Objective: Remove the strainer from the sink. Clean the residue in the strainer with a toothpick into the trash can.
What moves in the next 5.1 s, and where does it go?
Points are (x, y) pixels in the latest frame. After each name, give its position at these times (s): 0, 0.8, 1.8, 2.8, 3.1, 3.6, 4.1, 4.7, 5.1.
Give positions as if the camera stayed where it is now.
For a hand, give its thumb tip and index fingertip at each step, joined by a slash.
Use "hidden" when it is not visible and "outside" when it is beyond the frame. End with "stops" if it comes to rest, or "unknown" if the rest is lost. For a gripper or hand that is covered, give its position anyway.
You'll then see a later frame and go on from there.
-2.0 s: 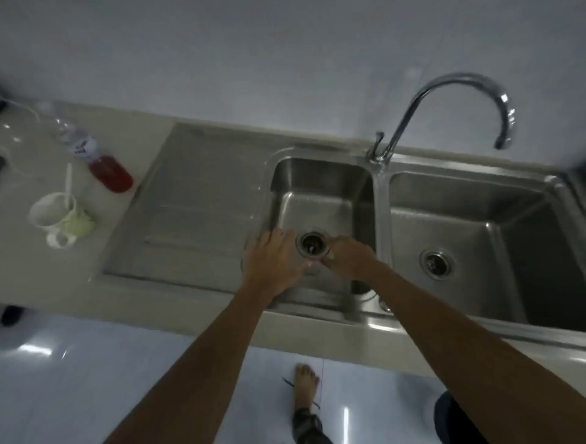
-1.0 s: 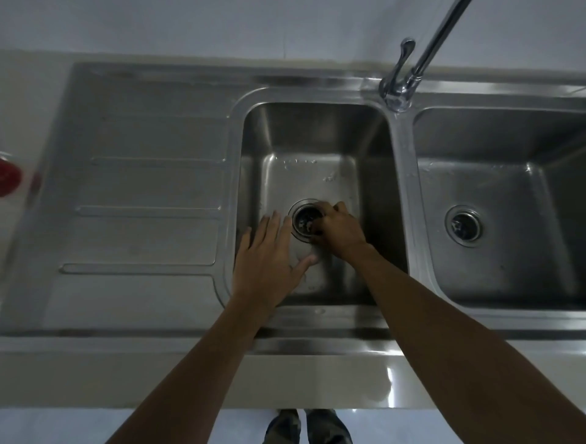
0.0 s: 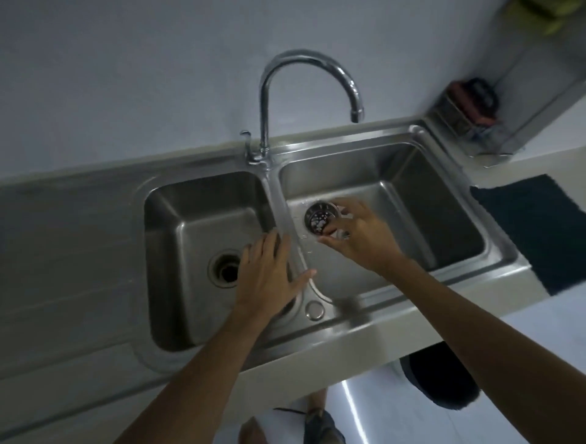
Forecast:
round metal sink strainer: (321, 219) (336, 254) hidden (344, 256) stops
round metal sink strainer: (353, 237) (353, 237) (352, 237) (367, 242) (372, 254) stops
thin red toothpick: hidden hidden hidden hidden hidden hidden hidden (506, 145) (445, 165)
left hand: (314, 268)/(284, 233) (349, 260)/(324, 234) (378, 259)/(351, 235) (371, 258)/(341, 236) (370, 257)/(339, 239) (373, 254)/(345, 231) (493, 182)/(464, 156) (477, 186)/(450, 159) (410, 212)/(389, 181)
right hand: (321, 243)/(327, 231) (343, 268)/(335, 240) (361, 251)/(362, 241) (372, 253)/(368, 226) (378, 265)/(373, 242) (379, 254)/(374, 228) (511, 162)/(526, 150) (506, 145)/(504, 142) (448, 170)/(444, 167)

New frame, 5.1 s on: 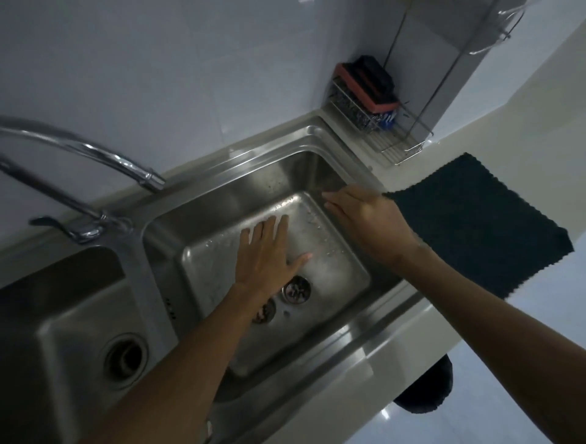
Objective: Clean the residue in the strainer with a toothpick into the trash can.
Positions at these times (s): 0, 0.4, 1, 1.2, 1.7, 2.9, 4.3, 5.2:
round metal sink strainer: (295, 290) (299, 290) (370, 277) (478, 327) (501, 393) (417, 368) (407, 366) (401, 366)
thin red toothpick: (328, 195) (323, 275) (444, 287) outside (570, 437) (431, 381) (418, 384) (416, 381)
left hand: (310, 252)/(282, 213) (306, 312)/(293, 271) (380, 303)/(368, 256) (489, 363)/(485, 302) (510, 418)/(505, 367) (416, 382)/(422, 357) (407, 380)/(412, 359) (401, 377)/(401, 364)
right hand: (332, 203)/(329, 196) (329, 284)/(325, 274) (457, 292)/(450, 282) outside (576, 440)/(575, 436) (433, 386)/(431, 380) (420, 384)/(418, 380) (420, 382)/(417, 379)

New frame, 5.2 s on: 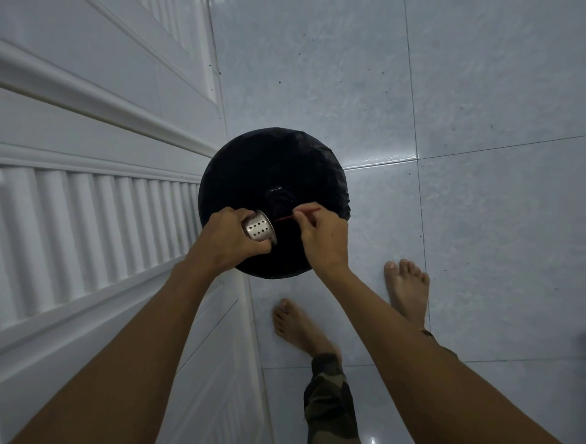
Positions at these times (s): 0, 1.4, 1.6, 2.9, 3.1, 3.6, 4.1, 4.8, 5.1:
round metal sink strainer: (260, 228) (254, 226) (257, 226) hidden hidden hidden outside outside outside
thin red toothpick: (293, 216) (279, 217) (282, 210) hidden hidden hidden hidden hidden hidden
left hand: (270, 244)/(260, 225) (267, 241)/(254, 214) (270, 240)/(256, 214) unknown
right hand: (296, 212)/(292, 212) (280, 217)/(278, 216) (288, 207)/(286, 208) unknown

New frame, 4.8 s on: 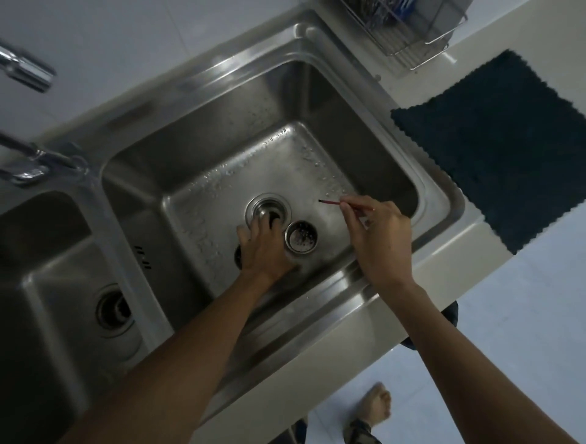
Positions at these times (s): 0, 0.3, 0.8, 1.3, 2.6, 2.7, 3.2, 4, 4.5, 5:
round metal sink strainer: (242, 257) (257, 253) (381, 217) outside (406, 312) (410, 311) (413, 313) (408, 311) (409, 309) (406, 304)
thin red toothpick: (339, 203) (329, 209) (474, 222) outside (422, 325) (424, 324) (428, 323) (419, 324) (418, 325) (418, 320)
left hand: (302, 265)/(278, 222) (275, 265)/(250, 238) (395, 245)/(386, 171) outside (403, 324)/(416, 299) (407, 325)/(419, 300) (412, 328)/(426, 302) (405, 325)/(422, 301) (405, 324)/(418, 304) (404, 316)/(417, 302)
right hand: (343, 207)/(343, 197) (334, 212)/(332, 204) (481, 227)/(469, 212) outside (425, 328)/(424, 323) (425, 324)/(423, 320) (430, 324)/(429, 319) (423, 328)/(420, 322) (419, 327)/(419, 322) (420, 322)/(418, 318)

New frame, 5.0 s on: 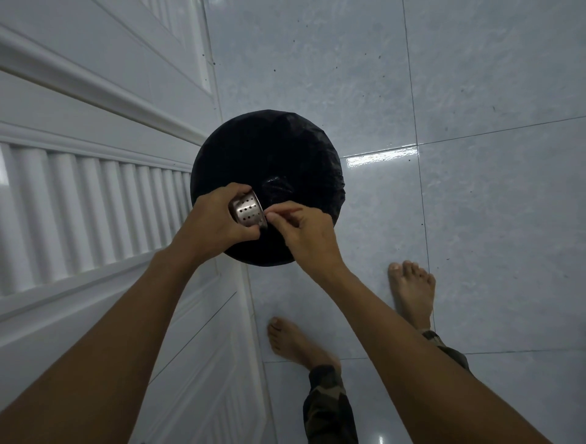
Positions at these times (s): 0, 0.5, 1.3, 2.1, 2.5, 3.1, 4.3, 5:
round metal sink strainer: (248, 210) (244, 208) (243, 216) (241, 214) (238, 216) hidden outside outside
thin red toothpick: (271, 212) (270, 206) (277, 210) (275, 196) (279, 208) hidden hidden hidden
left hand: (258, 231)/(251, 189) (254, 224)/(244, 188) (255, 232)/(241, 193) (255, 230)/(240, 190) (255, 234)/(220, 188) unknown
right hand: (275, 212)/(271, 208) (271, 207)/(267, 204) (271, 207)/(268, 207) (280, 189)/(277, 187) (287, 200)/(286, 196) unknown

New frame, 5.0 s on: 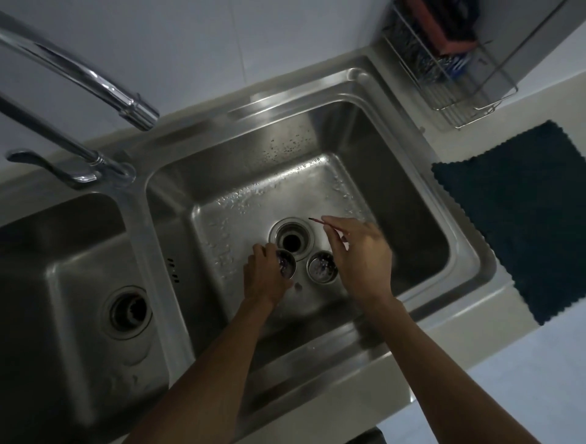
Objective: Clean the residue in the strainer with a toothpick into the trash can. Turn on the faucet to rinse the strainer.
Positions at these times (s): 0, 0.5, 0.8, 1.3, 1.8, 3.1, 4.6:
round metal sink strainer: (321, 267) (321, 267) (321, 267) (321, 267) (321, 267) hidden (276, 224)
thin red toothpick: (326, 224) (367, 180) (492, 78) (470, 86) (471, 101) stops
chrome faucet lever handle: (46, 166) (46, 166) (46, 166) (46, 166) (46, 166) (47, 155) (36, 157)
left hand: (295, 281)/(275, 250) (348, 215)/(313, 179) (479, 147)/(434, 104) (470, 155)/(432, 120) (327, 183)/(284, 150) (10, 136)/(12, 123) (229, 266)/(208, 235)
right hand: (330, 227)/(327, 217) (378, 193)/(371, 179) (503, 103)/(494, 81) (478, 106)/(472, 91) (323, 143)/(335, 99) (94, 164)/(79, 141) (272, 243)/(280, 208)

